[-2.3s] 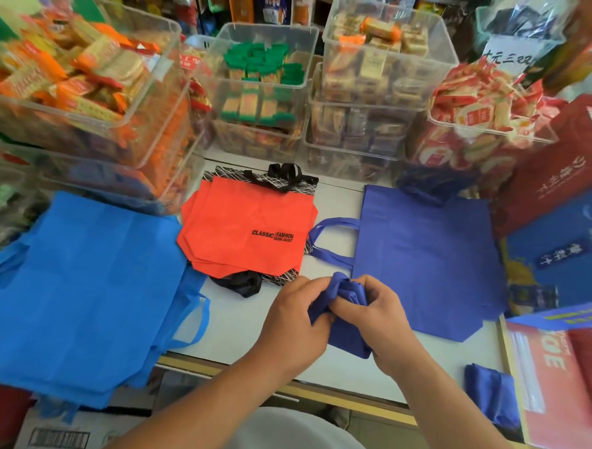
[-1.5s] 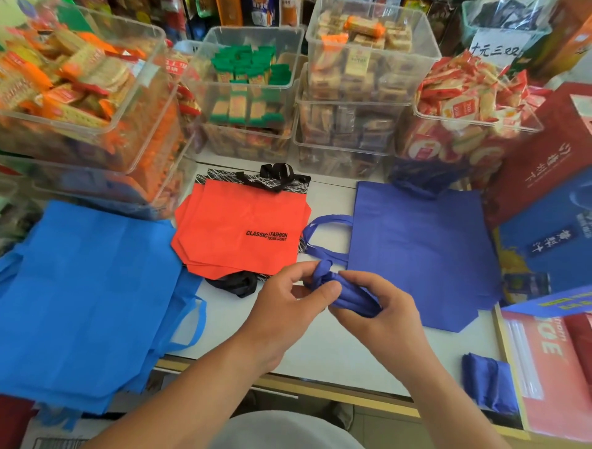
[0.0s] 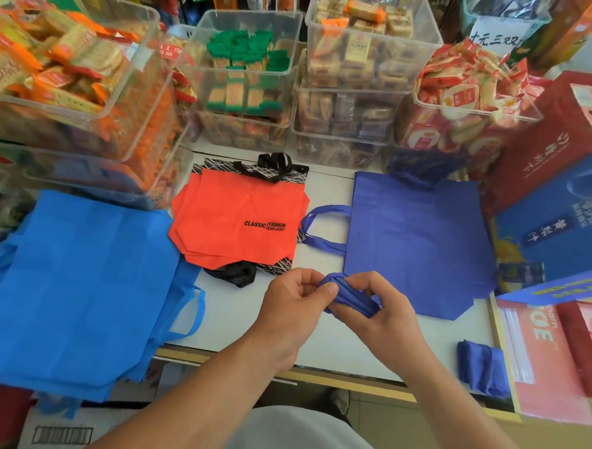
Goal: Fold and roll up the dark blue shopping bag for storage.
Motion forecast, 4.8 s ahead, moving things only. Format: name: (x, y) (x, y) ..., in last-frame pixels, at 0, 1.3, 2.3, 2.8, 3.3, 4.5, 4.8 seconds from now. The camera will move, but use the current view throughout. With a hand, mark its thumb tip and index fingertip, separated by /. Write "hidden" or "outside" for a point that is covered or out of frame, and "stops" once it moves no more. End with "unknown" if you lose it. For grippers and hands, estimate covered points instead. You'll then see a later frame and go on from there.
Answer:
dark blue shopping bag, folded bundle: (349, 295) (430, 320) (437, 329) (426, 317) (427, 303) (421, 312) (429, 309)
left hand: (330, 284)/(328, 279) (415, 309)/(414, 285) (423, 312)/(408, 276) (421, 303)/(421, 282) (418, 299)/(412, 282) (398, 294)/(392, 299) (402, 284)/(418, 295)
right hand: (334, 307)/(344, 288) (427, 308)/(415, 299) (433, 309)/(441, 300) (419, 292)/(423, 268) (445, 267)/(408, 279) (438, 280)/(408, 271) (424, 284)/(427, 253)

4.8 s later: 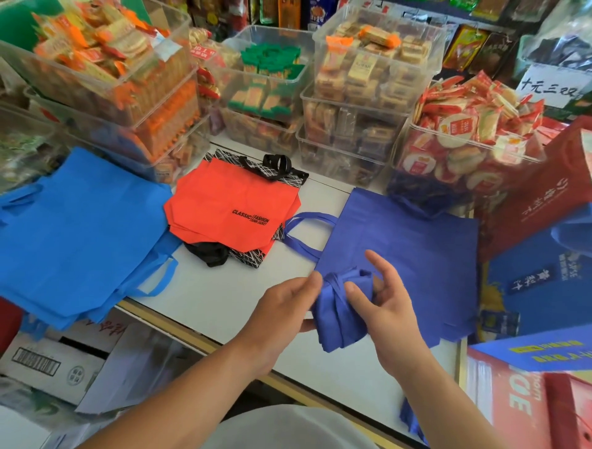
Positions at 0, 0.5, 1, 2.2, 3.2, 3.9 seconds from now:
dark blue shopping bag, folded bundle: (341, 309) (337, 321) (330, 311) (287, 301) (271, 297) (279, 305)
left hand: (316, 275)/(335, 293) (317, 301)/(325, 286) (325, 300)/(322, 276) (267, 298)/(273, 276) (252, 287)/(272, 271) (270, 320)/(276, 311)
right hand: (346, 285)/(359, 256) (350, 297)/(341, 296) (342, 288)/(338, 280) (305, 291)/(307, 287) (284, 291)/(295, 284) (279, 320)/(285, 315)

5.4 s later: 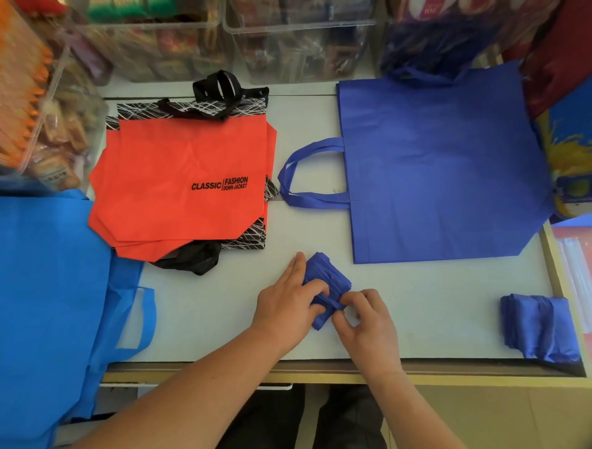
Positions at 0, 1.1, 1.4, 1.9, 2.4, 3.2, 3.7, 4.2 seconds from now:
dark blue shopping bag, folded bundle: (325, 288) (324, 289) (314, 289) (319, 288) (395, 315) (492, 338) (486, 336) (486, 336)
dark blue shopping bag with loop handles: (441, 169) (441, 169) (441, 169) (441, 169) (441, 169) (441, 169) (440, 168) (452, 158)
left hand: (324, 297)/(326, 287) (320, 314)/(330, 274) (299, 304)/(289, 265) (303, 299)/(302, 282) (407, 312)/(398, 301) (478, 321)/(457, 307) (384, 245)/(353, 241) (397, 217)/(395, 231)
right hand: (334, 311)/(339, 302) (336, 311)/(343, 307) (327, 287)/(329, 255) (327, 284)/(332, 284) (421, 356)/(402, 343) (548, 334)/(530, 304) (491, 258)/(481, 237) (489, 264)/(483, 228)

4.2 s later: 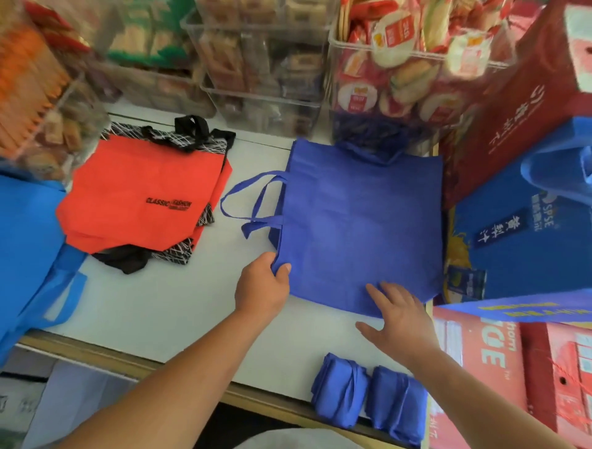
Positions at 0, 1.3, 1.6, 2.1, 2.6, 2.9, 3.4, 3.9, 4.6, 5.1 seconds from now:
dark blue shopping bag with loop handles: (356, 227) (241, 215) (262, 220) (228, 261) (210, 283) (230, 286) (228, 287) (227, 285) (236, 268) (233, 273)
left hand: (285, 265)/(278, 276) (241, 300)/(240, 286) (229, 297)/(224, 298) (136, 281)/(124, 295) (106, 232)/(97, 260) (168, 262)/(177, 236) (185, 285)/(195, 251) (162, 293)/(174, 279) (188, 231)/(175, 224) (194, 260)/(209, 232)
right hand: (359, 325)/(371, 292) (276, 304)/(284, 299) (271, 314)/(278, 308) (246, 324)/(253, 313) (269, 295)/(271, 304) (280, 291)/(288, 299) (233, 296)/(255, 270) (225, 296)/(245, 271) (269, 258)/(279, 270) (239, 272)/(261, 246)

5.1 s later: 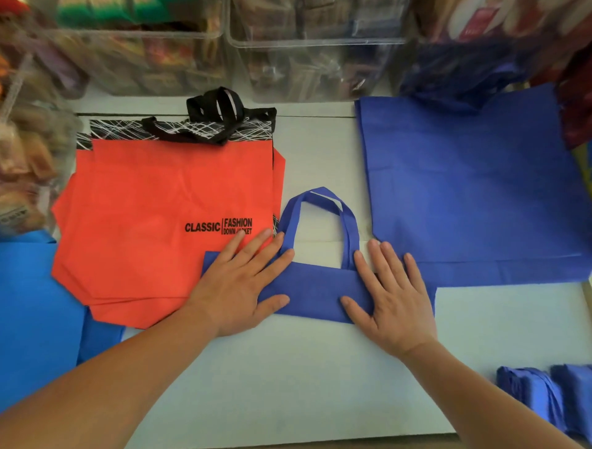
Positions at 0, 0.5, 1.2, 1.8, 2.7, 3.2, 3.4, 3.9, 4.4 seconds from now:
dark blue shopping bag with loop handles: (319, 292) (310, 308) (372, 391) (384, 321) (376, 346) (386, 344) (387, 344) (387, 344) (421, 394)
left hand: (283, 294)/(286, 249) (258, 308)/(231, 301) (308, 425)/(331, 423) (367, 341)/(360, 313) (369, 394)/(362, 369) (392, 313)/(372, 311) (391, 313)/(370, 299) (381, 352)/(377, 305) (440, 411)/(415, 326)
right hand: (348, 294)/(361, 252) (352, 297)/(354, 257) (359, 424)/(338, 394) (421, 281)/(429, 262) (388, 311)/(399, 311) (416, 302)/(406, 319) (402, 323)/(400, 321) (405, 318)/(409, 337) (447, 350)/(427, 326)

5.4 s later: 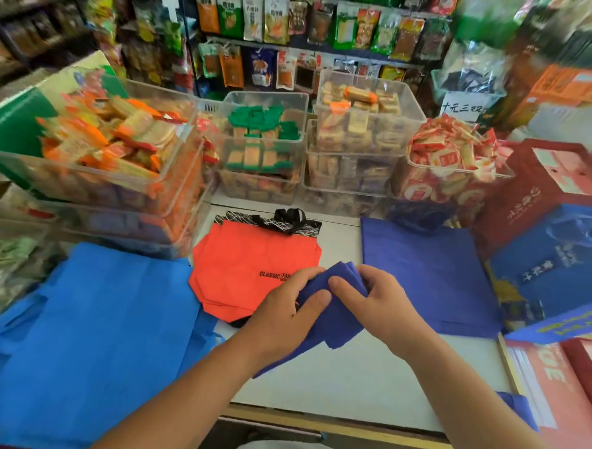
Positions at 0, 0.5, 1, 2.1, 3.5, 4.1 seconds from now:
dark blue shopping bag with loop handles: (333, 307) (360, 315) (330, 359) (324, 353) (323, 356) (318, 353)
left hand: (329, 292)/(331, 272) (298, 314)/(291, 318) (274, 334)/(275, 342) (280, 351)/(282, 348) (289, 331)/(285, 344) (294, 340)/(283, 350)
right hand: (331, 279)/(342, 294) (365, 296)/(367, 314) (336, 344)/(337, 348) (301, 360)/(326, 357) (304, 358)/(326, 358) (304, 353)/(324, 353)

